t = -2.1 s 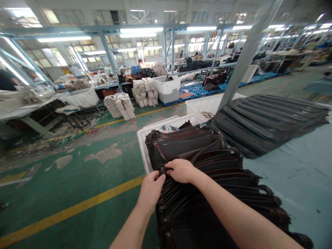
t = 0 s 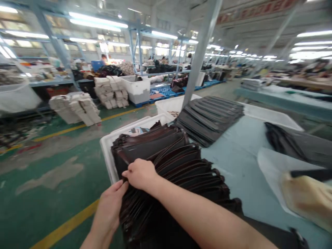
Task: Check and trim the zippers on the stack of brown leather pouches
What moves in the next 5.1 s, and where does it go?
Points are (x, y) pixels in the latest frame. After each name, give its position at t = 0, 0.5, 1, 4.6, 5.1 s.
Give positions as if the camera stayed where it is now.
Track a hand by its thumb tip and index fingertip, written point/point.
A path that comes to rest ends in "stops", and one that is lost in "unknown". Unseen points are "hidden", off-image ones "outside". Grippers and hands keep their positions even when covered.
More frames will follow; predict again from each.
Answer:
right hand: (126, 174)/(132, 176) (170, 214)/(165, 210) outside (266, 189)/(264, 199) (262, 203)/(259, 204)

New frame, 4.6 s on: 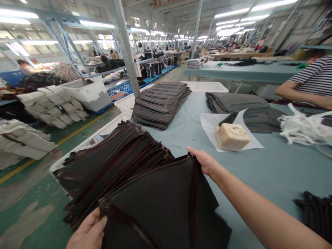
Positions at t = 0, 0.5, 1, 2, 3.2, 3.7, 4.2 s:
dark brown zippered pouch: (161, 207) (160, 222) (160, 225) (160, 211) (163, 206) (162, 202) (162, 198)
right hand: (186, 149)/(186, 157) (189, 159)/(188, 161) unknown

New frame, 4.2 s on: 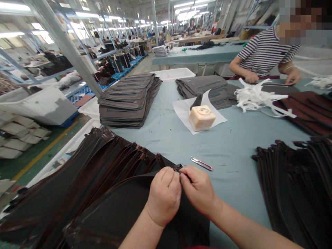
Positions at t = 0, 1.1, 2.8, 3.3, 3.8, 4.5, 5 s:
dark brown zippered pouch: (134, 212) (138, 212) (140, 217) (142, 223) (135, 228) outside outside
left hand: (177, 180)/(182, 177) (172, 171)/(175, 177) (168, 180)/(170, 179) (128, 218)/(128, 210) outside/(127, 219) outside/(113, 248) outside/(116, 229)
right hand: (182, 175)/(179, 180) (181, 176)/(179, 178) (185, 171)/(185, 183) (180, 170)/(178, 174) (172, 149)/(172, 160) (168, 158)/(167, 162) (168, 176)/(166, 171)

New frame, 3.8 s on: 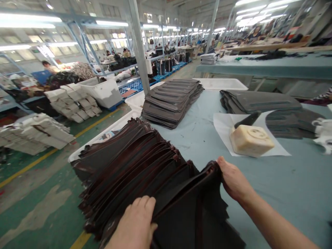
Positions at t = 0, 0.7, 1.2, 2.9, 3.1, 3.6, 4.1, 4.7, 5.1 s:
dark brown zippered pouch: (182, 214) (178, 248) (174, 244) (140, 208) (146, 193) (146, 193) (146, 193) hidden hidden
stack of dark brown pouches: (135, 176) (135, 176) (135, 176) (135, 176) (135, 176) (121, 169) (129, 177) (130, 181) (132, 181)
left hand: (152, 227)/(158, 203) (147, 233)/(156, 220) (145, 226)/(144, 206) (149, 175)/(141, 160) (154, 173)/(151, 162) (166, 160)/(166, 158) (165, 161)/(166, 163) (164, 163)/(166, 163) (169, 166)/(169, 156)
right hand: (218, 160)/(213, 171) (211, 167)/(206, 171) (199, 185)/(196, 179) (170, 213)/(162, 204) (187, 153)/(185, 154) (167, 164)/(166, 163) (165, 153)/(166, 154) (173, 161)/(171, 164) (174, 165)/(171, 165)

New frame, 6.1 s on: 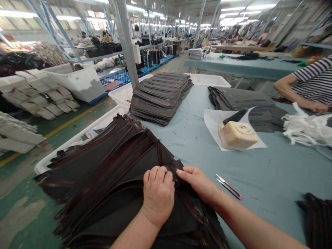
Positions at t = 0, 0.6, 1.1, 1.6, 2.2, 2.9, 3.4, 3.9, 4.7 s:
pink-handled thread snips: (229, 187) (229, 187) (229, 187) hidden hidden hidden hidden (221, 183) (198, 187)
stack of dark brown pouches: (132, 207) (131, 208) (139, 195) (138, 197) (136, 215) (134, 223) (134, 222) (134, 223) (134, 227)
left hand: (171, 179)/(172, 177) (169, 178)/(171, 180) (151, 158)/(150, 152) (161, 172)/(164, 162) (171, 177)/(173, 177) (174, 190)/(180, 185) (187, 190)/(190, 188) unknown
right hand: (177, 172)/(177, 181) (180, 183)/(178, 184) (174, 171)/(175, 174) (169, 148)/(170, 151) (169, 169)/(172, 173) (178, 176)/(178, 184) (187, 177)/(190, 182) (225, 187)/(223, 184) (201, 193)/(204, 200)

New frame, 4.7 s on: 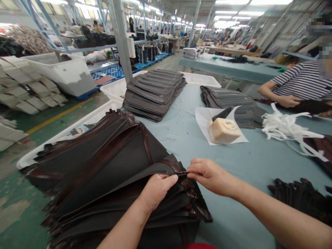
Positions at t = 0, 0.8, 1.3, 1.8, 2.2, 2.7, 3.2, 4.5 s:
pink-handled thread snips: (186, 173) hidden hidden hidden (195, 177) stops
stack of dark brown pouches: (127, 211) (131, 206) (137, 203) (135, 202) (135, 181) (126, 178) (122, 181) (120, 196)
left hand: (179, 176)/(184, 176) (178, 173)/(182, 169) (167, 178)/(172, 179) (135, 153)/(134, 152) (133, 150)/(126, 144) (138, 152)/(139, 148) (150, 158)/(155, 156) (154, 169)/(161, 164)
right hand: (188, 177)/(191, 184) (195, 163)/(193, 162) (170, 171)/(168, 174) (172, 177)/(167, 178) (161, 137)/(164, 144) (149, 140)/(149, 138) (150, 136)/(146, 134) (153, 157)/(161, 159)

